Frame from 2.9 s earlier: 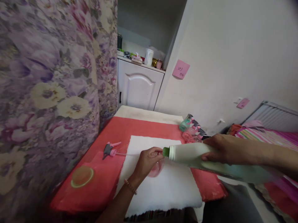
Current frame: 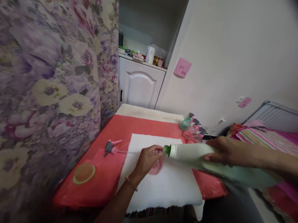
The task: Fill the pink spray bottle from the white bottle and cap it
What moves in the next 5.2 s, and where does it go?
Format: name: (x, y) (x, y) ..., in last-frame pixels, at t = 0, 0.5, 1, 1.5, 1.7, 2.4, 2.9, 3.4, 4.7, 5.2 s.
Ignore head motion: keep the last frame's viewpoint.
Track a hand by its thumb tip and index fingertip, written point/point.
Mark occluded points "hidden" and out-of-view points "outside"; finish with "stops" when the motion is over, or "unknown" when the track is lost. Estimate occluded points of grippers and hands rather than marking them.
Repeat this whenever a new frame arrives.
white detergent bottle: (222, 164) (216, 174) (186, 143) (168, 134) stops
left hand: (163, 155)/(165, 152) (162, 154)/(164, 150) (160, 153)/(162, 148) (160, 153)/(161, 149) (160, 152)/(161, 149) (150, 151)/(152, 147) (140, 180)/(135, 168) (140, 180)/(132, 167) (140, 183)/(132, 170) (138, 184)/(127, 172)
right hand: (203, 158)/(213, 160) (206, 161)/(210, 166) (201, 131)/(202, 146) (177, 133)/(175, 139) (173, 136)/(173, 141) (185, 166)/(185, 158) (182, 181)/(180, 172) (184, 184)/(181, 178) (184, 187)/(181, 179) (186, 182)/(182, 178)

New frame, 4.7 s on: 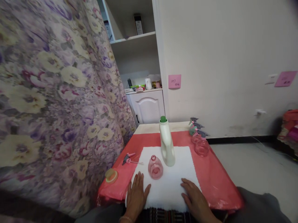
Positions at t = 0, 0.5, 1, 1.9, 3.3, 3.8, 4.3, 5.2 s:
pink spray bottle: (156, 168) (156, 168) (155, 167) (163, 172) stops
left hand: (147, 186)/(143, 175) (146, 186)/(139, 177) (157, 171)/(147, 160) (165, 179)/(154, 163) (156, 187)/(147, 174) (151, 185)/(148, 174) stops

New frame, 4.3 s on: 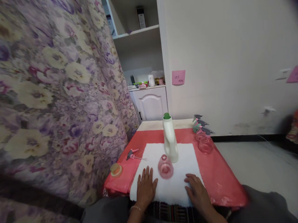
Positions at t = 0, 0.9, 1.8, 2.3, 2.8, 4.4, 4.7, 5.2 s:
grey and pink spray head: (131, 154) (131, 154) (131, 154) (133, 152) (136, 150) hidden (137, 153) (141, 138)
left hand: (155, 180)/(152, 169) (155, 180)/(152, 169) (147, 172)/(147, 168) (134, 154)/(135, 149) (137, 153)/(139, 149) unknown

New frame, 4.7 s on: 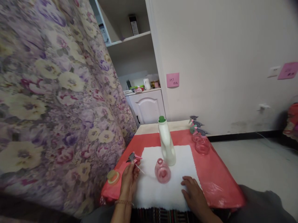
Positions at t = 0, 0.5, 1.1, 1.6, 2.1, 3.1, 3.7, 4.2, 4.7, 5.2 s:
grey and pink spray head: (133, 159) (135, 144) (151, 146) (158, 152) stops
left hand: (135, 161)/(137, 161) (140, 148)/(138, 147) (156, 152)/(153, 149) (162, 159)/(160, 156) (161, 161)/(160, 158) stops

